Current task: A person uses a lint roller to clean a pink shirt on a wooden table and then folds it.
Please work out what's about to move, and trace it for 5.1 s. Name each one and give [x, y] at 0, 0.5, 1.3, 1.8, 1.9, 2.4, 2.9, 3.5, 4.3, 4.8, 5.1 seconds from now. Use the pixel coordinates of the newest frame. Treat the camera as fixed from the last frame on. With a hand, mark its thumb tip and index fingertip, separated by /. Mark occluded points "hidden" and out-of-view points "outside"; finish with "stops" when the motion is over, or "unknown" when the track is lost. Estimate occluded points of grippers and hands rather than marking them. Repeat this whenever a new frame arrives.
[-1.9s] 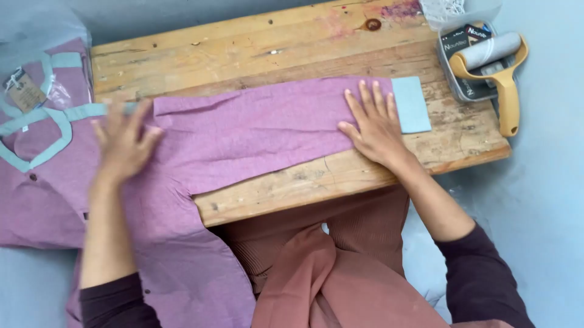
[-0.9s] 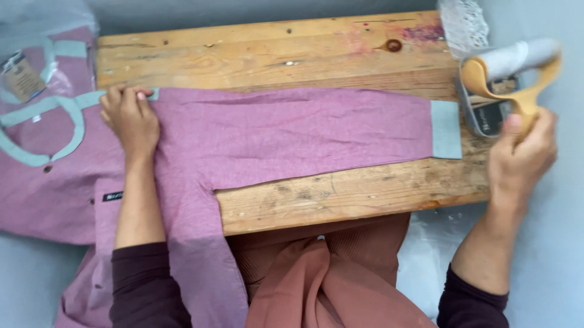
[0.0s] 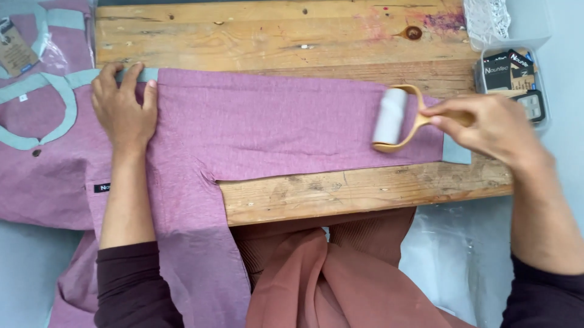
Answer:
yellow-handled lint roller: [411, 118] [287, 130] [383, 138] [203, 85] [242, 90] [427, 118] [455, 134] [284, 149] [265, 129] [229, 109] [202, 96]
left hand: [151, 82]/[140, 66] [147, 84]/[140, 67] [134, 84]/[140, 75] [133, 83]/[136, 76] [134, 83]/[134, 74] [133, 83]/[133, 75] [134, 90]/[132, 74] [132, 86]/[132, 71] [128, 86]/[130, 70] [125, 82]/[128, 69] [118, 79]/[120, 62]
right hand: [434, 124]/[425, 113] [306, 135]/[293, 127] [405, 145]/[391, 131] [212, 92]/[207, 78] [250, 86]/[247, 96] [441, 118]/[438, 121] [481, 137]/[472, 131] [302, 153]/[289, 147] [276, 132]/[268, 124] [243, 115]/[228, 104] [209, 101]/[205, 98]

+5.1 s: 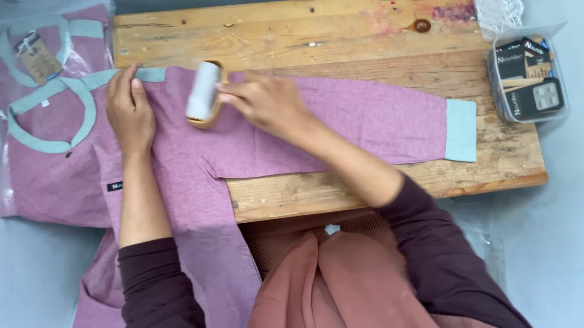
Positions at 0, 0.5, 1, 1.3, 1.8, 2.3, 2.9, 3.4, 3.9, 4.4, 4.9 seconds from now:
yellow-handled lint roller: [214, 94] [438, 129] [466, 131] [344, 136] [225, 104] [225, 140] [251, 111] [379, 110] [215, 78] [405, 106] [224, 145]
left hand: [134, 82]/[135, 65] [146, 84]/[144, 71] [148, 85]/[144, 72] [141, 84]/[142, 72] [135, 82]/[142, 72] [155, 89]/[151, 72] [146, 93]/[144, 72] [143, 93]/[142, 70] [133, 85]/[136, 67] [143, 89]/[148, 73] [144, 89]/[149, 74]
right hand: [221, 98]/[217, 96] [461, 134]/[453, 123] [497, 141]/[485, 126] [368, 151]/[350, 131] [244, 124]/[230, 108] [242, 147]/[229, 136] [268, 112]/[255, 102] [403, 118]/[390, 106] [221, 82]/[207, 76] [423, 106]/[411, 107] [240, 149]/[229, 136]

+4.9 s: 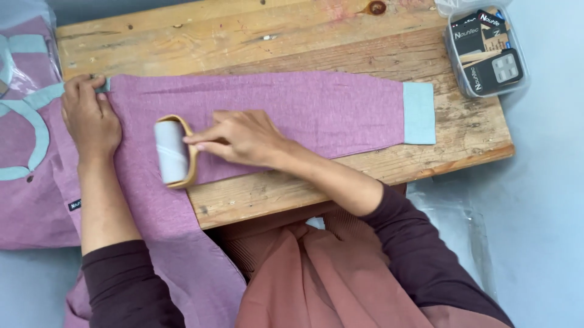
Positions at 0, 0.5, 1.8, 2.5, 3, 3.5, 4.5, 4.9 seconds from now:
yellow-handled lint roller: [182, 149] [384, 105] [353, 105] [253, 126] [317, 99] [164, 87] [453, 145] [430, 103]
left hand: [99, 98]/[102, 82] [98, 99]/[100, 82] [93, 94]/[93, 84] [80, 90]/[87, 78] [74, 90]/[82, 78] [61, 83]/[80, 71] [78, 83]/[88, 77] [75, 85]/[86, 78]
right hand: [199, 151]/[187, 138] [420, 112]/[399, 98] [370, 111]/[362, 99] [275, 130]/[261, 120] [354, 112]/[331, 91] [187, 97]/[168, 84] [486, 154]/[469, 141] [458, 118]/[449, 98]

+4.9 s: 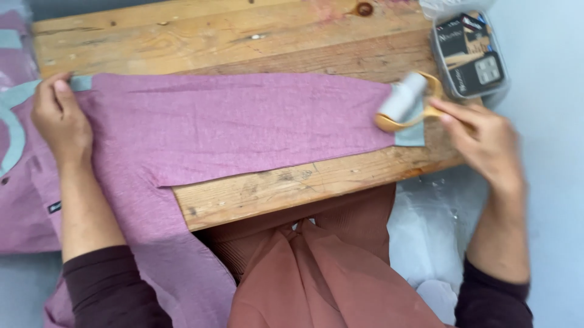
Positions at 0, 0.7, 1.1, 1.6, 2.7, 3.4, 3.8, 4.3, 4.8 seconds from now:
yellow-handled lint roller: [418, 104] [98, 90] [240, 163] [209, 151] [457, 93] [490, 66] stops
pink shirt with light blue trim: [130, 183] [130, 183] [130, 183] [130, 183] [130, 183] [184, 231] [229, 256] [280, 258] [357, 245]
left hand: [57, 82]/[69, 76] outside [28, 80]/[59, 64] [31, 81]/[57, 68] [76, 90]/[70, 63] [171, 182]/[171, 186] [376, 241]/[384, 239] [265, 231]/[247, 207] [349, 246]/[341, 243]
right hand: [444, 118]/[435, 99] [129, 106]/[106, 91] [271, 191]/[251, 163] [240, 173]/[218, 149] [472, 123]/[482, 96] [378, 131]/[410, 92] [372, 259]/[368, 216] [423, 209]/[419, 203] unknown

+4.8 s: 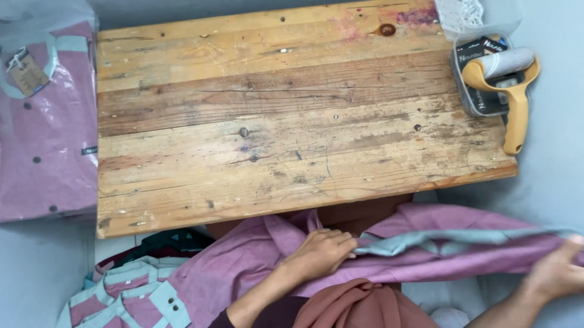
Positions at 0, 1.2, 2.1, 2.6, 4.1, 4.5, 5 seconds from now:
yellow-handled lint roller: [508, 84] [508, 84] [508, 84] [333, 124] [323, 138] [278, 103] [317, 102]
pink shirt with light blue trim: [365, 255] [350, 207] [391, 179] [371, 183] stops
left hand: [357, 252]/[348, 249] [193, 236]/[185, 200] [132, 143]/[125, 119] [127, 131]/[114, 131] [126, 114]/[91, 118] [112, 115]/[102, 123] [112, 119]/[98, 128]

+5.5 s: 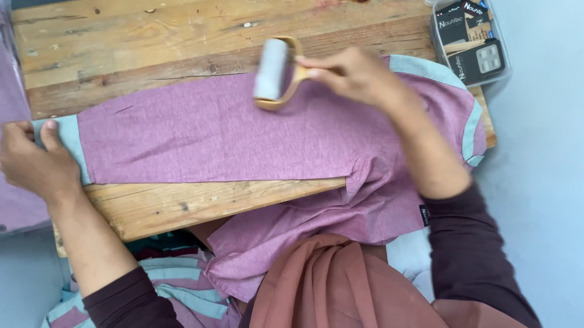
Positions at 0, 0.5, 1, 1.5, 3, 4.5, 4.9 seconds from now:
yellow-handled lint roller: [288, 73] [397, 101] [297, 155] [183, 133] [248, 131] [302, 86] [315, 78]
left hand: [49, 120]/[33, 133] [43, 138]/[36, 133] [26, 129]/[21, 123] [22, 127]/[20, 123] [31, 117]/[40, 124] [48, 128]/[30, 144] [45, 128]/[31, 147]
right hand: [310, 78]/[297, 66] [428, 104]/[412, 95] [320, 159]/[305, 146] [196, 134]/[182, 128] [264, 137]/[253, 129] [323, 84]/[310, 73] [334, 80]/[325, 68]

